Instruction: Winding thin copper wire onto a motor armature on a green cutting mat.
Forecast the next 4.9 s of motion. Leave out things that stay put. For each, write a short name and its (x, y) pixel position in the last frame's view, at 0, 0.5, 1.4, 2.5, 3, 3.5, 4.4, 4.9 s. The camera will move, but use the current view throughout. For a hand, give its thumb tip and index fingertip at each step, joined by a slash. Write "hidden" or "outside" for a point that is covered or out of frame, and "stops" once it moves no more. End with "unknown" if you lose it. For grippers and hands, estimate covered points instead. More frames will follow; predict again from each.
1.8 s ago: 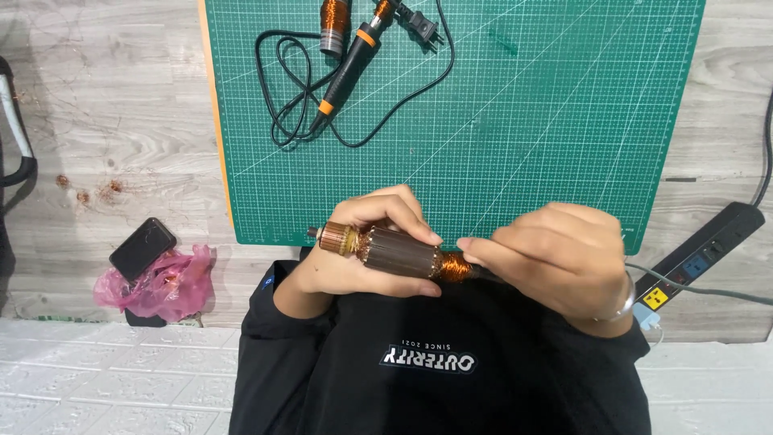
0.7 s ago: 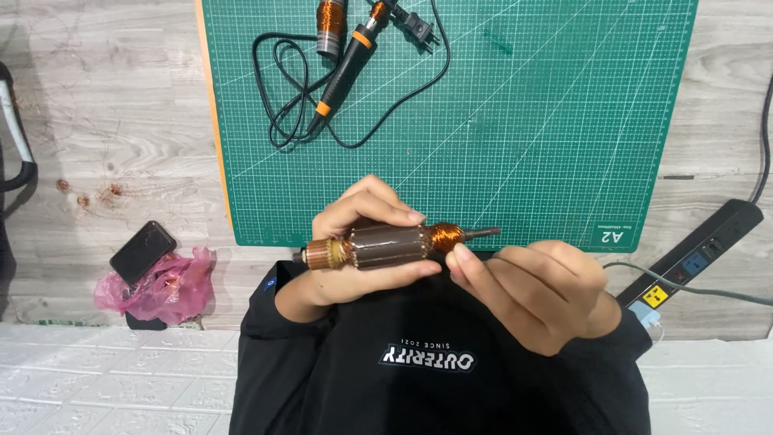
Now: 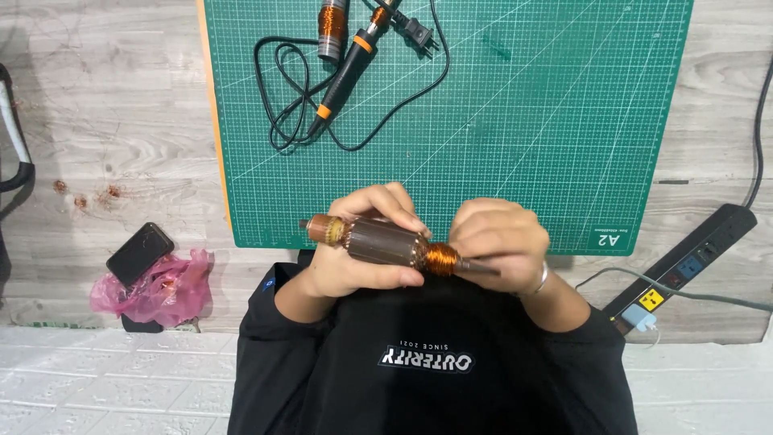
motor armature with copper windings: (385, 244) (396, 257) (391, 244) (399, 267) (398, 274) (375, 266) (383, 256) (366, 252)
thin copper wire: (446, 251) (457, 262) (459, 264) (458, 258) (466, 262) (446, 281) (435, 241) (427, 250)
left hand: (426, 281)/(419, 231) (430, 302)/(428, 250) (434, 274)/(415, 225) (435, 297)/(432, 252) (440, 301)/(429, 256) (422, 291)/(397, 245) (420, 280)/(411, 236) (410, 272)/(390, 230)
right hand: (442, 260)/(451, 260) (469, 245)/(471, 246) (462, 278)/(475, 286) (480, 237)/(471, 238) (488, 257)/(491, 252) (463, 310)/(465, 301) (451, 231)/(448, 237) (437, 266)/(438, 260)

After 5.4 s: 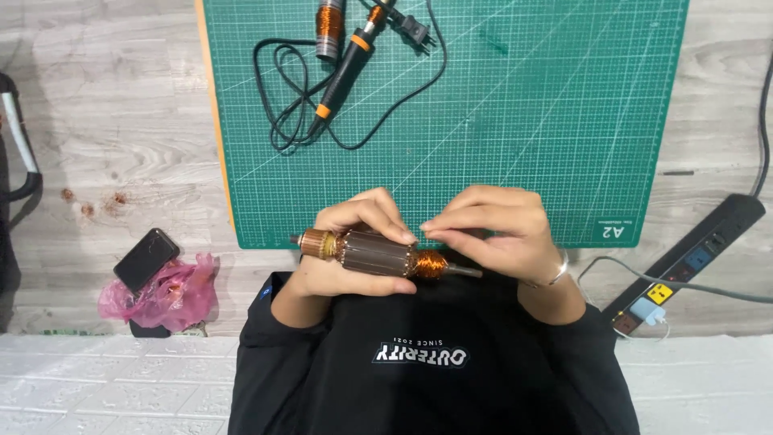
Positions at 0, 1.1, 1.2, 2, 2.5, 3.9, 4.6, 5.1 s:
motor armature with copper windings: (377, 255) (373, 271) (372, 269) (388, 243) (389, 233) (390, 216) (218, 119) (140, 150)
thin copper wire: (426, 249) (437, 259) (432, 258) (435, 243) (445, 232) (441, 205) hidden hidden
left hand: (415, 290)/(407, 243) (417, 278)/(396, 240) (418, 280)/(394, 240) (423, 277)/(419, 232) (429, 250)/(411, 212) (428, 232)/(415, 200) (232, 82)/(205, 84) (112, 183)/(118, 117)
right hand: (430, 229)/(429, 228) (445, 273)/(446, 267) (439, 274)/(440, 268) (448, 226)/(443, 228) (460, 248)/(460, 240) (450, 202)/(449, 200) (697, 270)/(757, 192) unknown

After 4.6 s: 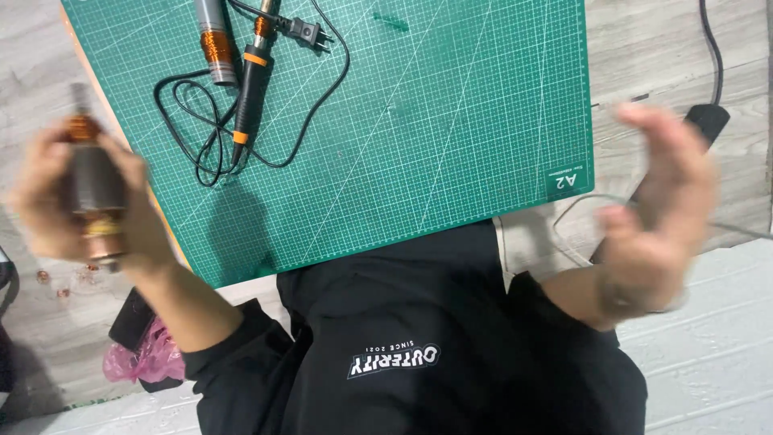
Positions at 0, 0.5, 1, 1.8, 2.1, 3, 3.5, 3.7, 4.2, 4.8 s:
motor armature with copper windings: (95, 181) (43, 228) (295, 298) (277, 304) (300, 278) (306, 274) (305, 266) (312, 276) (317, 293) (281, 266)
left hand: (102, 139)/(61, 152) (17, 271)/(11, 201) (342, 269)/(302, 267) (339, 301)/(304, 280) (338, 305)/(325, 269) (352, 269)/(318, 247) (346, 293)/(329, 252) (353, 306)/(338, 265) (363, 302)/(345, 274) (335, 265)/(301, 241)

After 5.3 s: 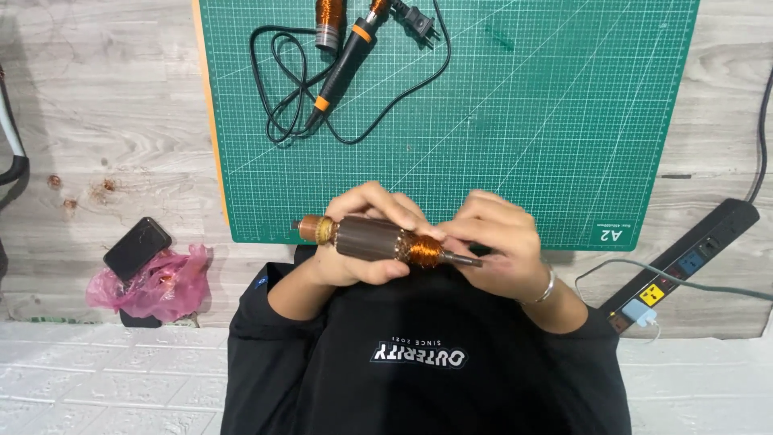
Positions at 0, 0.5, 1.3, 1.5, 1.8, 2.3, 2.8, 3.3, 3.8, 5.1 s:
motor armature with copper windings: (371, 239) (370, 243) (394, 261) (387, 259) (376, 239) (393, 245) (403, 234) (380, 246) (381, 241) (384, 250)
thin copper wire: (431, 243) (426, 259) (441, 261) (448, 265) (430, 260) (439, 259) (449, 241) (431, 265) (440, 246) (444, 272)
left hand: (412, 272)/(402, 227) (401, 286)/(411, 258) (442, 285)/(440, 253) (435, 282)/(430, 242) (425, 268)/(418, 223) (424, 288)/(431, 243) (447, 259)/(440, 218) (430, 277)/(417, 227) (414, 283)/(417, 240) (424, 281)/(417, 236)
right hand: (438, 232)/(434, 239) (448, 248)/(443, 251) (455, 257)/(458, 247) (438, 286)/(460, 275) (435, 278)/(434, 274) (444, 241)/(444, 243) (459, 249)/(466, 246) (435, 279)/(437, 281) (452, 233)/(454, 231) (444, 296)/(455, 284)

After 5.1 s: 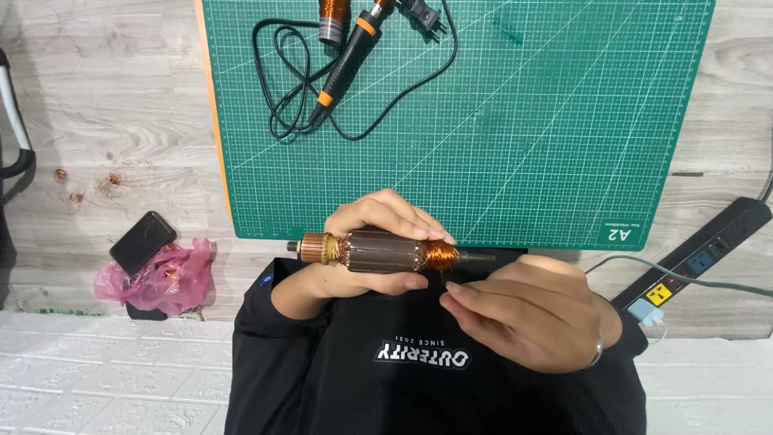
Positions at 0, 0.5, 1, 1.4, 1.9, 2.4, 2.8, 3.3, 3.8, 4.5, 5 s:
motor armature with copper windings: (383, 253) (375, 251) (371, 256) (365, 252) (370, 253) (371, 257) (366, 261) (380, 259) (374, 246) (413, 262) (419, 253)
thin copper wire: (443, 275) (439, 275) (434, 270) (432, 263) (435, 272) (432, 270) (430, 264) (439, 272) (436, 246) (465, 252) (470, 245)
left hand: (423, 285)/(416, 240) (419, 286)/(409, 234) (419, 284)/(401, 235) (414, 269)/(392, 230) (419, 278)/(396, 233) (422, 289)/(409, 239) (422, 288)/(405, 240) (432, 290)/(418, 238) (416, 293)/(406, 237) (449, 301)/(455, 250) (460, 277)/(456, 233)
right hand: (444, 300)/(455, 289) (440, 297)/(454, 289) (440, 290)/(448, 264) (442, 287)/(434, 277) (439, 301)/(430, 287) (446, 284)/(430, 300) (432, 273)/(432, 272) (431, 296)/(443, 294) (439, 242)/(438, 245) (487, 246)/(479, 247) (483, 277)/(484, 267)

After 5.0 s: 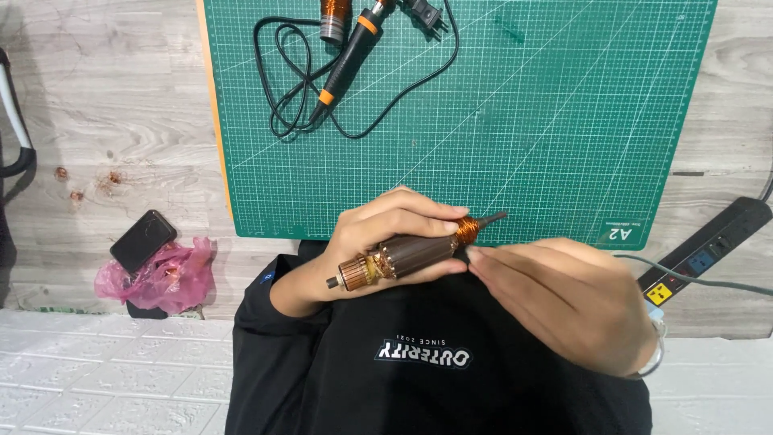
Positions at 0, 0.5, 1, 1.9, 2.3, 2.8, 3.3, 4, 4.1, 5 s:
motor armature with copper windings: (417, 251) (417, 255) (427, 252) (400, 241) (394, 246) (396, 258) (388, 238) (398, 232) (394, 237) (385, 257)
thin copper wire: (467, 243) (460, 234) (475, 229) (461, 239) (454, 248) (456, 268) (451, 249) (458, 242) (456, 248) (442, 254)
left hand: (457, 275)/(454, 231) (459, 252)/(457, 225) (470, 250)/(467, 222) (454, 261)/(442, 219) (443, 286)/(441, 238) (421, 315)/(442, 259) (409, 290)/(429, 235) (441, 263)/(428, 211) (439, 270)/(422, 216) (419, 307)/(425, 248)
right hand: (481, 275)/(481, 265) (461, 243)/(467, 242) (473, 234)/(460, 232) (466, 267)/(464, 268) (446, 249)/(454, 248) (458, 262)/(515, 260) (496, 229)/(464, 233) (495, 258)/(467, 257) (477, 268)/(465, 264) (457, 243)/(457, 245)

